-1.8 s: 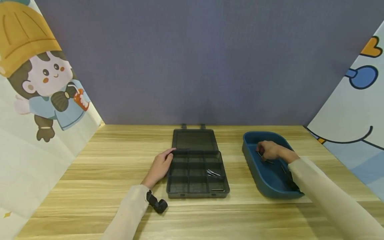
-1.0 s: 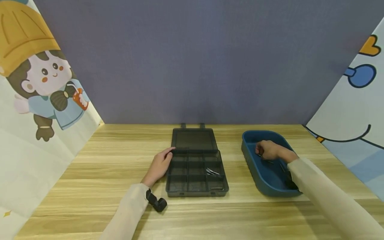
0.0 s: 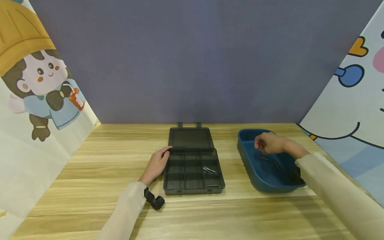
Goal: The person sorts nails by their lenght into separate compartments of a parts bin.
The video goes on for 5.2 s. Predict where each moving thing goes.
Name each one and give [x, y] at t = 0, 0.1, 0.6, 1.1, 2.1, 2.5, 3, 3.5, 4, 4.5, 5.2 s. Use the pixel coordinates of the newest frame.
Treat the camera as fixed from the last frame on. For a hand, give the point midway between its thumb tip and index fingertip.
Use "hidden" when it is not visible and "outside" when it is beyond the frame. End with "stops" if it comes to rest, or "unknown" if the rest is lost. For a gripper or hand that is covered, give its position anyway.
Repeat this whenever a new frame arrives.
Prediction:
silver metal nail: [259, 149] [258, 149] [249, 153] [237, 163] [214, 177] [215, 180] [217, 182] stops
right hand: [264, 152] [263, 152] [255, 156] [242, 164] [219, 179] [219, 180] [220, 178] [236, 169] [256, 159] [264, 157] [264, 155]

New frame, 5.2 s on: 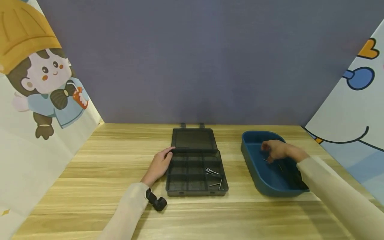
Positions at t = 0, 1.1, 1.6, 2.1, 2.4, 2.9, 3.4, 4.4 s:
silver metal nail: [267, 160] [266, 160] [269, 158] [267, 155] [263, 154] [251, 157] [237, 163] [216, 177]
right hand: [268, 158] [271, 162] [275, 160] [274, 156] [269, 156] [257, 159] [245, 164] [222, 179]

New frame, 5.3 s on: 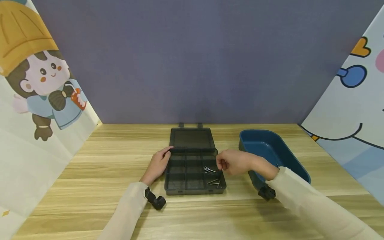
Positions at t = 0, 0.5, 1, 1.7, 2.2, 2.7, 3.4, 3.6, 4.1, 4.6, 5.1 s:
silver metal nail: [278, 166] [278, 166] [278, 166] hidden hidden hidden [263, 166] [262, 167] [263, 166] [255, 160] [233, 167]
right hand: [230, 171] [247, 163] [263, 161] [274, 164] [278, 165] unknown

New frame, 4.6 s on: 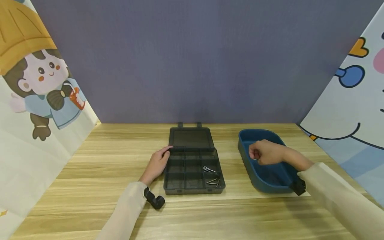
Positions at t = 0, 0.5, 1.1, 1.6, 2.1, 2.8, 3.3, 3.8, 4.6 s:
dark translucent parts box with hinged lid: [193, 161] [193, 161] [193, 161] [193, 161] [193, 161] [192, 159] [193, 150] [194, 148] [192, 153]
silver metal nail: [254, 159] [233, 167] [215, 181] [212, 177] [212, 177] [212, 177] [212, 177] [212, 177] hidden
left hand: [172, 149] [172, 149] [172, 149] [172, 148] [168, 145] [168, 136] [165, 128] [165, 126] [165, 142]
right hand: [261, 161] [241, 167] [220, 180] [216, 174] [216, 147] [215, 137] [218, 126] [221, 123] [220, 144]

